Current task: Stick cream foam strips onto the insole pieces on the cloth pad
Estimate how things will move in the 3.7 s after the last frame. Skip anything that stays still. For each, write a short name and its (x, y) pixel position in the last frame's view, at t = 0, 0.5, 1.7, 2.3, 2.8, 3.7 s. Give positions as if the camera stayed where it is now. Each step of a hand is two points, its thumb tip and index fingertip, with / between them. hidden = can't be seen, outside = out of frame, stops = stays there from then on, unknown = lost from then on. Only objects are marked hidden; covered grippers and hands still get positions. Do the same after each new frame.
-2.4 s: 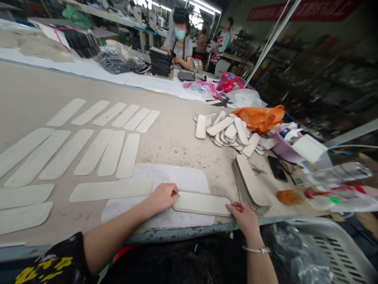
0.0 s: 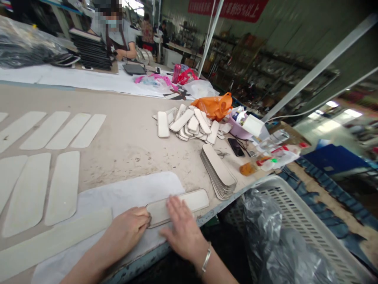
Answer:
cream foam strip: (186, 204) (171, 207) (171, 202) (172, 200) (167, 200) (160, 201)
beige insole piece: (186, 207) (186, 207) (186, 207) (186, 207) (186, 207) (173, 208)
left hand: (149, 220)/(149, 230) (148, 219)/(150, 226) (175, 229)/(181, 206) (170, 223)/(177, 203) (143, 237)/(155, 221) unknown
right hand: (164, 231)/(169, 202) (194, 210)/(197, 192) (186, 217)/(190, 195) (197, 211)/(202, 192) (196, 210)/(201, 192) (198, 208)/(201, 191)

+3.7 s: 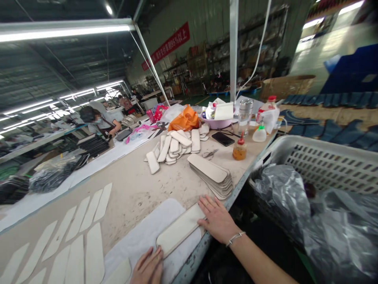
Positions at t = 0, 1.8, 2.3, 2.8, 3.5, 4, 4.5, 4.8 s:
cream foam strip: (180, 229) (164, 204) (176, 140) stops
beige insole piece: (180, 231) (166, 206) (176, 140) stops
cream foam strip: (120, 273) hidden hidden hidden outside outside (116, 264) (149, 255)
beige insole piece: (208, 167) (208, 167) (208, 167) (206, 161) (177, 236) stops
right hand: (198, 219)/(198, 201) (220, 225)/(213, 231) (223, 228)/(215, 230) (223, 228)/(216, 231) (214, 237)/(212, 230) (204, 249)/(202, 247) (182, 267)/(175, 271) (187, 259)/(186, 268)

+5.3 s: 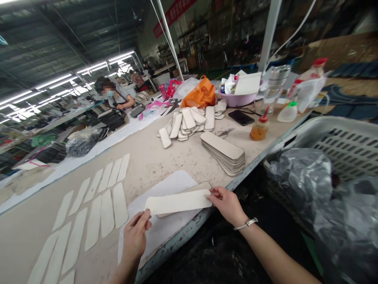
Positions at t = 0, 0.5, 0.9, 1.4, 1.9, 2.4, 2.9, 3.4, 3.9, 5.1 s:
cream foam strip: (179, 203) (184, 198) (186, 199) (187, 200) (185, 200) (185, 199) (184, 200) (184, 200) (182, 200) (177, 202)
right hand: (208, 195)/(209, 193) (209, 188)/(213, 188) (208, 189)/(214, 189) (208, 189)/(213, 190) (209, 187)/(211, 189) (207, 188)/(211, 189) (207, 188)/(211, 189) (208, 189)/(212, 189) (206, 188)/(210, 189) (198, 207)/(200, 188)

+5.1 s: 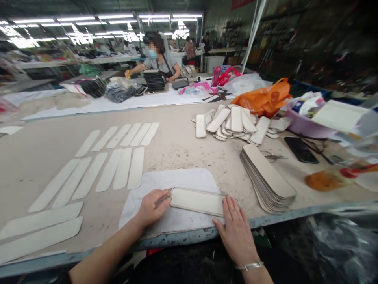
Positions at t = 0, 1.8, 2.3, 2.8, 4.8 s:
cream foam strip: (197, 201) hidden (195, 179) (220, 117) (210, 122)
beige insole piece: (197, 210) hidden (206, 186) (227, 117) (210, 122)
cream foam strip: (40, 241) hidden hidden hidden outside

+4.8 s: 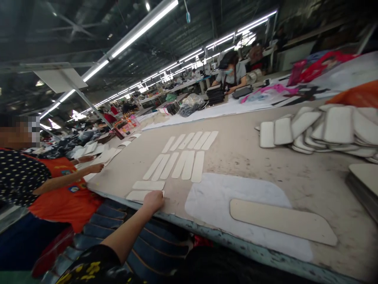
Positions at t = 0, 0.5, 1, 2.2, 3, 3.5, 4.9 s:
cream foam strip: (141, 196) (199, 182) (256, 207) (273, 216) (272, 217) (269, 215) (269, 214)
left hand: (160, 198)/(161, 200) (191, 182)/(192, 181) (216, 185)/(214, 180) (233, 206)/(232, 211) (232, 218)/(237, 217) (229, 214)/(236, 212) (233, 210)/(237, 210)

